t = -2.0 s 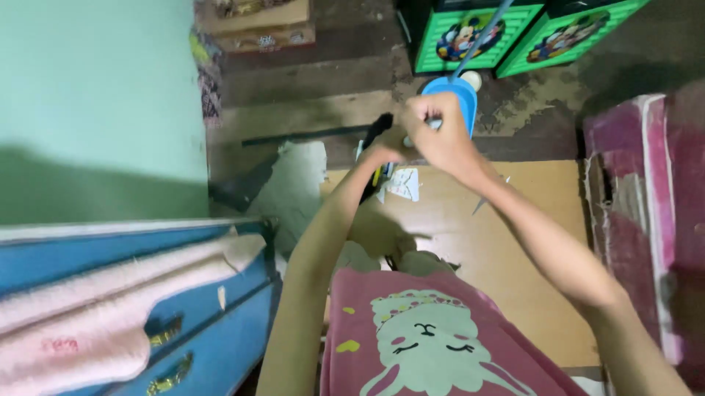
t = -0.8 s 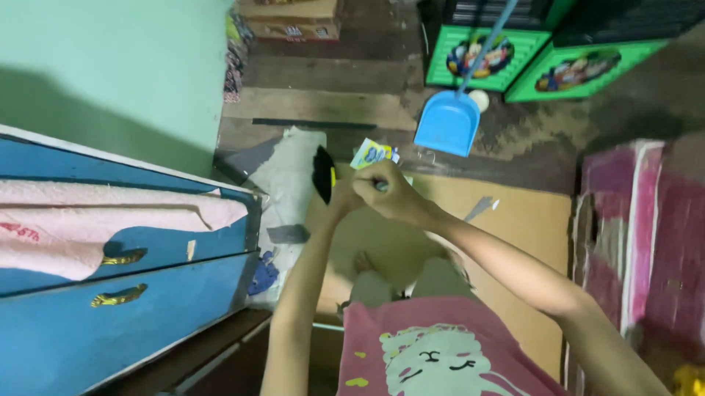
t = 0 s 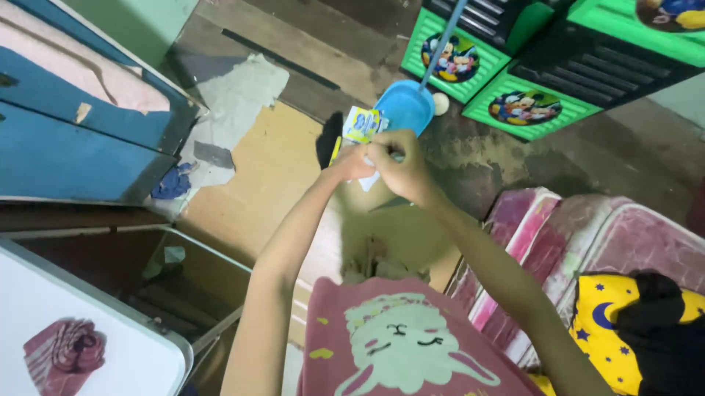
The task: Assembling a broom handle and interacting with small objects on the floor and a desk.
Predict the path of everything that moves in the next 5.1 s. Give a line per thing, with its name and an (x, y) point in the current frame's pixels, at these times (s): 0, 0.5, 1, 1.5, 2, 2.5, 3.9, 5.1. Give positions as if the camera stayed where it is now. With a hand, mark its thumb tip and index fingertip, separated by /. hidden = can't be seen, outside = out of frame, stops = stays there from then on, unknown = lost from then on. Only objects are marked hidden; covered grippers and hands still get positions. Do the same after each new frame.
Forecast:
grey-handled broom with yellow and black head: (355, 154) (334, 208) (353, 246) (494, 161) (477, 219) (437, 269) (430, 82) (440, 119)
blue long-handled dustpan: (404, 109) (404, 109) (404, 109) (404, 109) (404, 109) (404, 109) (419, 102) (417, 122)
yellow and blue printed wrapper: (362, 124) (391, 151) (428, 186) (525, 149) (592, 198) (592, 198) outside (589, 20)
white paper scrap: (369, 179) (369, 179) (402, 183) (694, 219) outside outside (485, 96) (431, 152)
left hand: (375, 171)/(376, 160) (362, 187)/(351, 182) (364, 226)/(353, 220) (491, 158)/(481, 149) (464, 200)/(448, 194) (420, 244)/(410, 233) (432, 68)/(428, 59) (441, 107)/(442, 102)
right hand: (369, 153)/(375, 157) (330, 212)/(357, 215) (368, 246)/(388, 240) (537, 146)/(559, 152) (524, 225)/(545, 217) (470, 286)/(486, 272) (446, 12)/(439, 7) (423, 78)/(426, 71)

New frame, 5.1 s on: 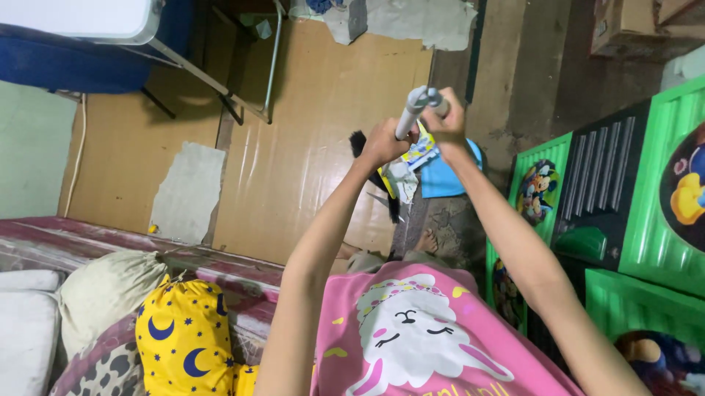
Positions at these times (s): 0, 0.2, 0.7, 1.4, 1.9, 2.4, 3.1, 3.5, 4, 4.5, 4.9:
grey-handled broom with yellow and black head: (394, 143) (398, 149) (411, 143) (431, 148) (425, 130) (323, 91) (358, 134) (313, 148) (277, 142) (300, 82) (262, 101)
yellow and blue printed wrapper: (420, 147) (412, 157) (404, 160) (439, 155) stops
white paper scrap: (403, 183) (399, 181) (364, 183) (398, 181) stops
left hand: (406, 139)/(413, 138) (409, 143)/(413, 136) (426, 144)/(430, 143) (446, 149)/(450, 146) (458, 143)/(458, 133) (362, 125)/(388, 99) (381, 152)/(383, 149) (343, 156)/(357, 152) (329, 154)/(334, 143) (336, 119)/(346, 109) (294, 130)/(304, 122)
right hand: (424, 106)/(432, 104) (410, 110)/(422, 107) (442, 97)/(451, 97) (485, 85)/(539, 39) (487, 42)/(448, 102) (346, 20)/(329, 68) (322, 125)/(325, 130) (299, 123)/(297, 137) (255, 138)/(265, 141) (265, 82)/(273, 83) (209, 77)/(215, 82)

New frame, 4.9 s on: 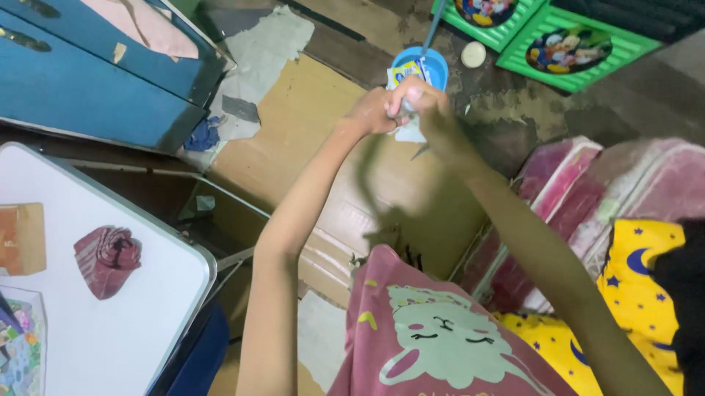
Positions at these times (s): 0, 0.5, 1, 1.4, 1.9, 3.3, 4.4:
grey-handled broom with yellow and black head: (397, 112) (427, 163) (479, 177) (509, 161) (441, 108) outside (600, 5)
white paper scrap: (411, 131) (411, 131) (411, 131) (414, 129) (421, 125) (446, 42) (464, 72)
grey triangular scrap: (421, 151) (421, 151) (421, 151) (461, 172) hidden hidden hidden
left hand: (407, 124)/(401, 113) (451, 157)/(447, 142) (518, 172)/(512, 139) (529, 164)/(530, 131) (484, 89)/(473, 92) (656, 8)/outside (612, 24)/(575, 29)
right hand: (415, 91)/(399, 111) (512, 104)/(471, 136) (587, 99)/(534, 145) (612, 115)/(558, 148) outside/(507, 49) outside outside

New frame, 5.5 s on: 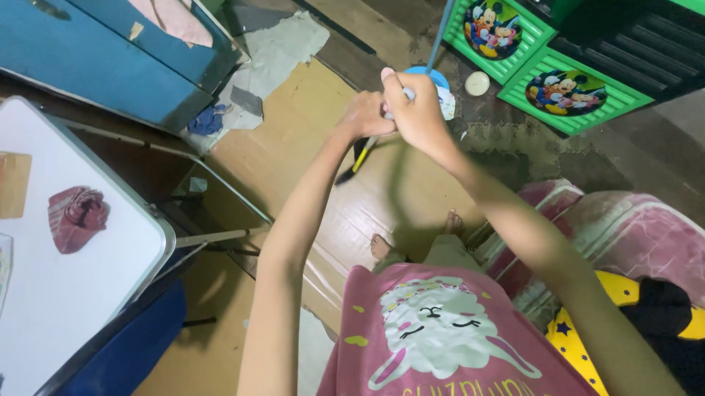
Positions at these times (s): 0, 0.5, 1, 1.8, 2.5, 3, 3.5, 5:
grey-handled broom with yellow and black head: (381, 121) (451, 138) (517, 109) (509, 95) (489, 50) outside (526, 7) (467, 27)
blue long-handled dustpan: (427, 86) (427, 86) (427, 86) (427, 86) (427, 86) (427, 86) (421, 70) (395, 86)
yellow and blue printed wrapper: (407, 94) (407, 94) (407, 94) (407, 94) (407, 94) (407, 94) (421, 83) (399, 95)
white paper scrap: (445, 103) (445, 103) (445, 103) (445, 103) (445, 103) (445, 103) (445, 103) outside
left hand: (398, 121)/(387, 113) (479, 112)/(470, 101) (531, 104)/(522, 100) (520, 98)/(516, 84) (423, 66)/(415, 52) outside outside outside
right hand: (386, 73)/(390, 105) (455, 68)/(473, 94) (528, 93)/(556, 114) (505, 85)/(530, 102) outside outside outside (513, 20)/(501, 23)

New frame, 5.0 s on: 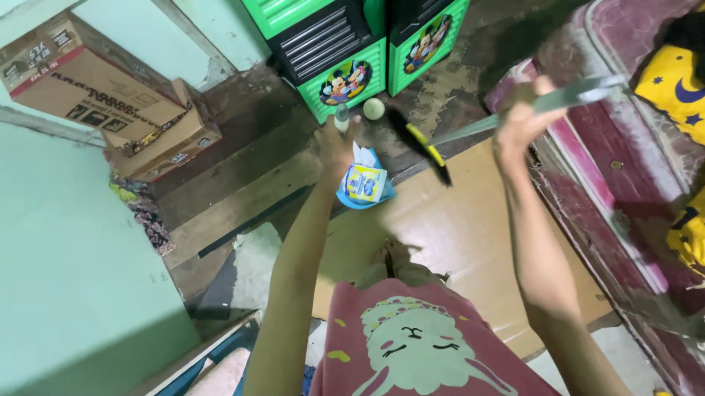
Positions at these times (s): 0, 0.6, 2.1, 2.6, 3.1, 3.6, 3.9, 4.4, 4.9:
grey-handled broom with yellow and black head: (493, 123) (496, 137) (312, 137) (294, 195) (316, 152) (421, 142) (443, 192) (454, 178) (362, 184)
blue long-handled dustpan: (363, 185) (365, 185) (307, 222) (314, 255) (315, 250) (343, 225) (355, 229) (344, 237) (325, 262)
yellow and blue printed wrapper: (365, 183) (359, 188) (309, 220) (313, 252) (313, 251) (344, 224) (359, 224) (347, 233) (324, 255)
white paper scrap: (365, 156) hidden (254, 255) (254, 270) (253, 270) (285, 252) (307, 240) (322, 238) (301, 234)
left hand: (359, 120)/(340, 118) (359, 127)/(343, 129) (193, 249)/(209, 254) (207, 263)/(214, 265) (216, 267)/(227, 271) (274, 211)/(282, 222) (321, 186)/(319, 192) (297, 203)/(293, 203) (240, 252)/(243, 257)
right hand: (527, 84)/(518, 95) (532, 87)/(534, 112) (303, 101)/(320, 86) (282, 188)/(291, 190) (312, 114)/(330, 118) (442, 101)/(453, 117) (462, 174)/(474, 166) (495, 136)/(520, 118) (358, 168)/(362, 173)

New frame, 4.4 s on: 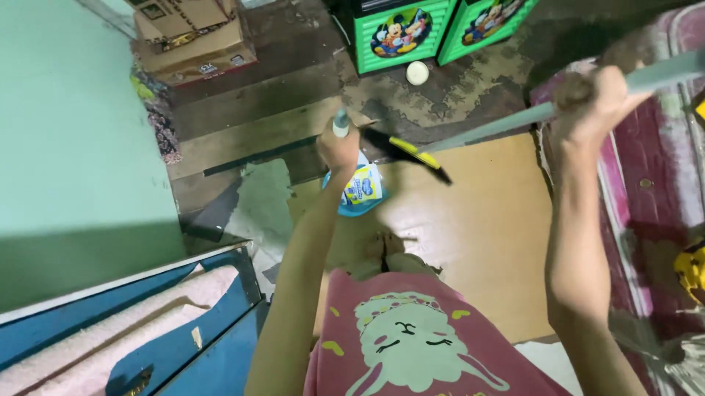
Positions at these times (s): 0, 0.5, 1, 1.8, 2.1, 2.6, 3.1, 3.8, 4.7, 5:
grey-handled broom with yellow and black head: (534, 114) (415, 120) (451, 128) (391, 186) (375, 195) (368, 190) (292, 158) (87, 87) outside outside
blue long-handled dustpan: (357, 191) (330, 212) (328, 214) (326, 216) (324, 217) (321, 217) (281, 202) (183, 176) (154, 153) (164, 160)
yellow and blue printed wrapper: (362, 187) (332, 204) (326, 217) (327, 213) (321, 223) (319, 224) (275, 209) (171, 181) (146, 161) (164, 156)
white paper scrap: (361, 162) (341, 153) (327, 174) (305, 206) (289, 207) (260, 209) (230, 211) (93, 152) (53, 110) (76, 105)
left hand: (347, 120)/(342, 119) (277, 153)/(277, 159) (279, 159)/(281, 166) (274, 178)/(279, 188) (268, 188)/(273, 198) (256, 193)/(258, 197) (169, 182)/(174, 195) outside/(1, 144) outside (56, 122)/(52, 149)
right hand: (602, 70)/(634, 57) (417, 101)/(418, 108) (485, 73)/(493, 80) (398, 155)/(414, 147) (374, 167)/(388, 156) (370, 152)/(384, 143) (280, 115)/(296, 104) (64, 42)/(84, 52) outside outside

